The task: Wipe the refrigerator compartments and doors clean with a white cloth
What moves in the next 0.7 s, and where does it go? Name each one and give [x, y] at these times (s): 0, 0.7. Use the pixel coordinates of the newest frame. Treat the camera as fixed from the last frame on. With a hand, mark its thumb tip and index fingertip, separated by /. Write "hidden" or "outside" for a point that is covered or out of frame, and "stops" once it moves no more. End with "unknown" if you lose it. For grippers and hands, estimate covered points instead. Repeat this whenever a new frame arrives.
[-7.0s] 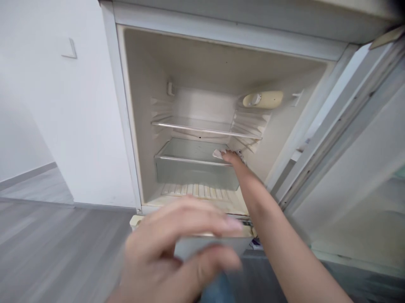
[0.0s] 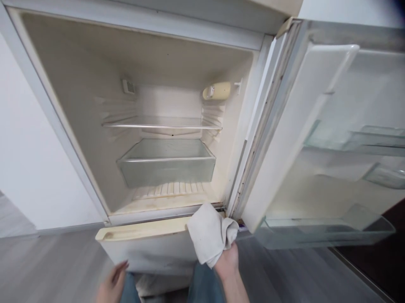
white cloth: [211, 233] [220, 261]
right hand: [224, 227]/[212, 219] [235, 254]/[223, 246]

